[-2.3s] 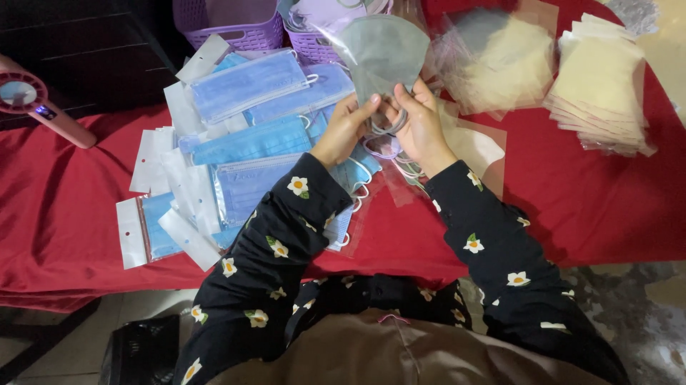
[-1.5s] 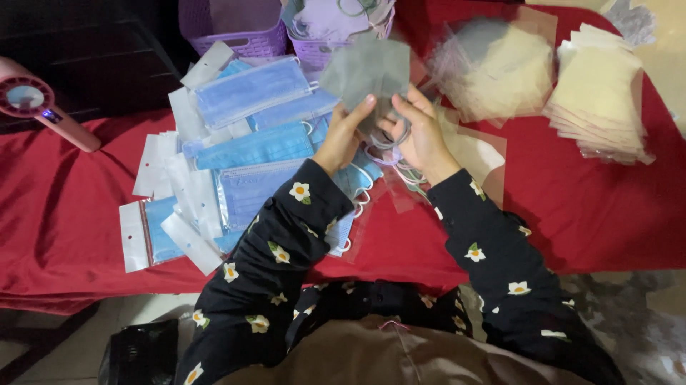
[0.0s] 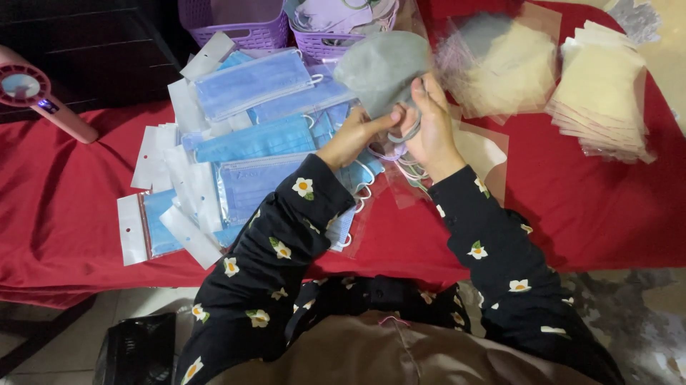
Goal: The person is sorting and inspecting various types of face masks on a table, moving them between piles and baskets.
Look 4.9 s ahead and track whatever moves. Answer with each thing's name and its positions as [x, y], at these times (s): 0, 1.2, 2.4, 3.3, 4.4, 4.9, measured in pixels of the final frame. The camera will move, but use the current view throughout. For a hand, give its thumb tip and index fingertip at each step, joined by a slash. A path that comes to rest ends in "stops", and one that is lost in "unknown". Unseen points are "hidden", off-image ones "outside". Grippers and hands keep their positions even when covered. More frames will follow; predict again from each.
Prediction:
grey face mask with clear sleeve: [383, 68] [408, 89] [412, 96] stops
lilac folded face mask: [334, 14] [334, 14] [418, 140] [415, 150] [405, 154] [405, 154]
clear plastic sleeve: hidden hidden hidden [470, 74] [385, 81] [394, 89]
left hand: [401, 115]/[400, 115] [355, 51]/[342, 19] [438, 183]/[438, 167] [426, 160]/[435, 152] [369, 83]/[377, 63] [375, 85]/[361, 65]
right hand: [415, 82]/[413, 65] [396, 108]/[403, 96] [467, 79]/[478, 64] [466, 81]/[458, 75] [429, 80]/[416, 99] [409, 95]/[430, 46]

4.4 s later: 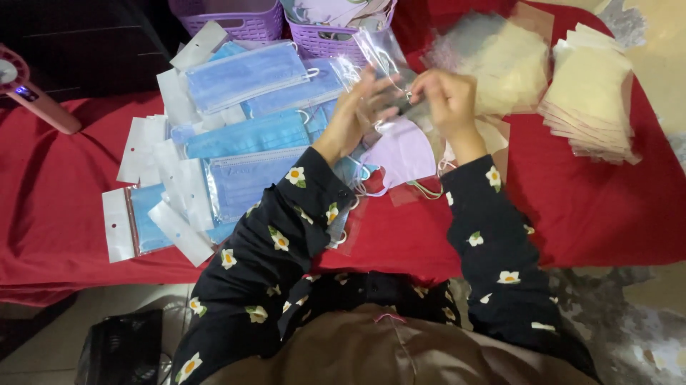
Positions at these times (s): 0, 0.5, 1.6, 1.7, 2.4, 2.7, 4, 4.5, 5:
lilac folded face mask: [401, 152] [401, 152] [398, 117] [400, 113] [382, 107] [372, 84] [378, 81] [374, 73] [377, 71]
left hand: [367, 79]/[375, 59] [372, 82]/[358, 60] [357, 72]/[339, 50] [357, 72]/[339, 51] [369, 78]/[348, 49] [345, 66]/[326, 48] [367, 78]/[373, 69] [354, 73]/[363, 64] [363, 77]/[369, 63]
right hand: [428, 78]/[414, 97] [406, 93]/[429, 43] [406, 101]/[414, 89] [406, 95]/[420, 86] [398, 87]/[419, 78] [383, 103]/[383, 97] [397, 82]/[393, 90] [395, 89]/[387, 76] [396, 88]/[390, 78]

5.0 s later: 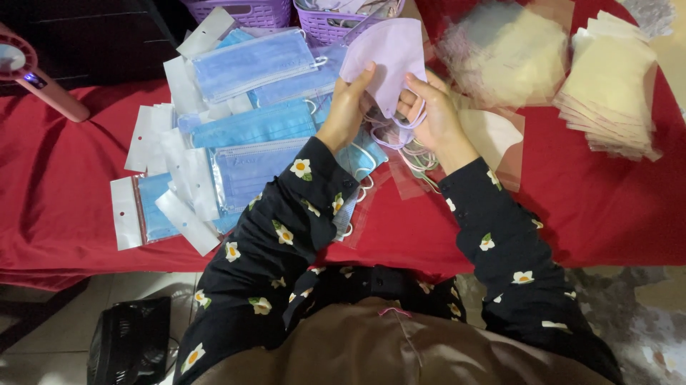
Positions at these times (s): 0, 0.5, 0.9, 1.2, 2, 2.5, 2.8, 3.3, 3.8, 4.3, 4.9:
lilac folded face mask: [387, 59] [396, 53] [401, 51] [401, 50] [413, 53] [399, 60] [412, 49] [396, 52] [408, 46] [368, 47] [408, 185]
clear plastic sleeve: [387, 58] [396, 53] [401, 50] [403, 47] [413, 50] [400, 57] [412, 47] [392, 49] [407, 46] [374, 53] [415, 194]
left hand: [373, 65]/[378, 51] [382, 71]/[393, 69] [390, 74]/[397, 62] [388, 74]/[390, 61] [415, 82]/[403, 90] [405, 67]/[391, 66] [416, 98]/[408, 89] [398, 67]/[400, 68] [404, 90]/[410, 78] [365, 62]/[360, 56] [361, 52]/[331, 9]
right hand: [406, 77]/[400, 67] [407, 74]/[405, 64] [415, 66]/[415, 58] [411, 69]/[415, 58] [424, 67]/[426, 63] [410, 71]/[410, 66] [427, 59]/[426, 57] [409, 67]/[402, 58] [434, 64]/[421, 36] [441, 50]/[439, 42] [379, 106]/[395, 56]

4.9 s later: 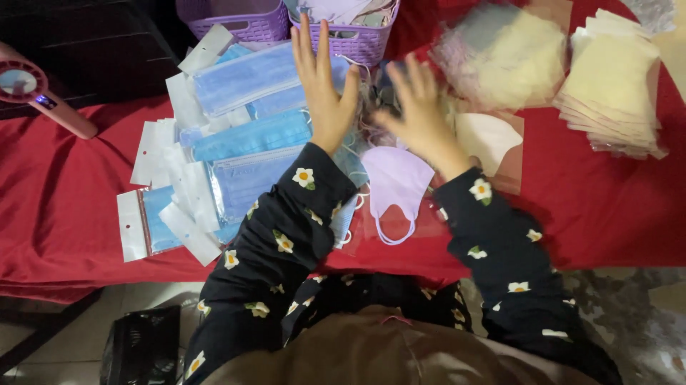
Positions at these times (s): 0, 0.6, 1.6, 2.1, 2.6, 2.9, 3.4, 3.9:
pale lilac folded face mask: hidden outside [400, 165] stops
clear plastic sleeve: hidden hidden hidden hidden [507, 62] [509, 63] [459, 64] [396, 82]
left hand: [353, 63]/[322, 23] [369, 5]/[339, 15] [431, 157]/[438, 148] [429, 150]/[438, 147] [427, 149]/[437, 145] [428, 149]/[439, 145] [394, 97]/[404, 93] [379, 87]/[377, 54]
right hand: [375, 113]/[389, 64] [360, 133]/[361, 101] [479, 76]/[489, 68] [478, 79]/[480, 76] [486, 73]/[512, 57] [504, 61]/[524, 36] [463, 52]/[495, 17] [409, 81]/[426, 47]

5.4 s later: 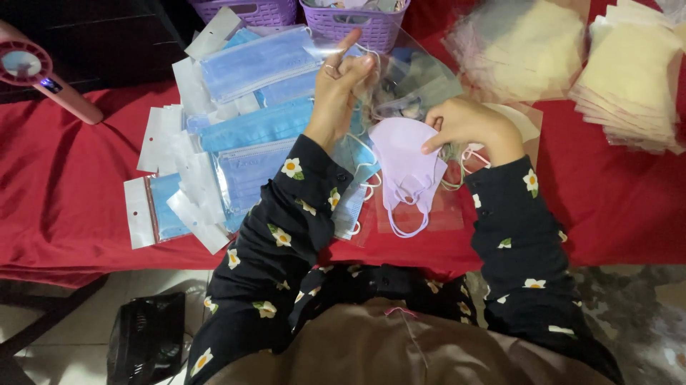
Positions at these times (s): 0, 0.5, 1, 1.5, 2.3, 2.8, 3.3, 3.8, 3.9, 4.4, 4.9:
pale lilac folded face mask: [405, 150] [428, 80] [492, 33] [429, 66] [395, 85] [380, 67] [385, 61] [389, 54] [391, 54] [409, 43] [404, 46]
clear plastic sleeve: [397, 73] [374, 82] [383, 70] [365, 68] [392, 70] [385, 61] [388, 57] [392, 52] [394, 52] [409, 42] [406, 46]
left hand: [370, 61]/[357, 32] [357, 55]/[346, 27] [351, 51]/[339, 27] [341, 47]/[329, 33] [378, 68]/[368, 38] [367, 59]/[338, 14] [379, 68]/[353, 17] [399, 72]/[388, 63] [389, 90]/[381, 92] [395, 81]/[381, 85] [397, 84]/[401, 73]
right hand: [425, 152]/[436, 141] [443, 67]/[450, 63] [521, 22]/[524, 17] [457, 44]/[464, 49] [417, 68]/[431, 92] [400, 83]/[395, 84] [405, 76]/[402, 77] [415, 65]/[408, 56] [419, 66]/[412, 55] [421, 66]/[426, 50] [422, 68]/[421, 46]

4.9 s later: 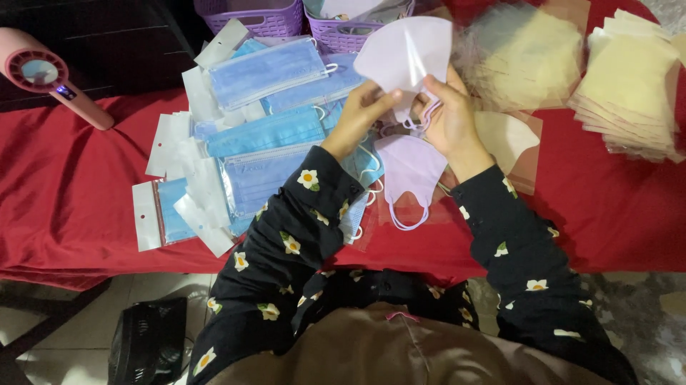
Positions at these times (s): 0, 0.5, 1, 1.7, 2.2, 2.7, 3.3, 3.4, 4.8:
pale lilac folded face mask: [406, 56] [403, 62] [395, 64] [379, 38] [389, 71] [383, 90] [396, 106] [396, 105] [388, 111]
clear plastic sleeve: [408, 56] [405, 60] [399, 62] [382, 41] [392, 73] [388, 92] [398, 106] [398, 105] [391, 111]
left hand: [399, 93]/[404, 81] [404, 98]/[408, 92] [395, 87]/[400, 81] [357, 64]/[357, 84] [371, 75]/[337, 39] [382, 101]/[374, 70] [395, 102]/[398, 77] [392, 102]/[398, 76] [389, 12]/outside
right hand: [424, 77]/[423, 56] [425, 76]/[421, 55] [421, 78]/[414, 58] [458, 59]/[439, 48] [427, 78]/[451, 44] [426, 95]/[431, 75] [411, 112]/[407, 80] [411, 112]/[409, 82] [395, 109]/[403, 82]

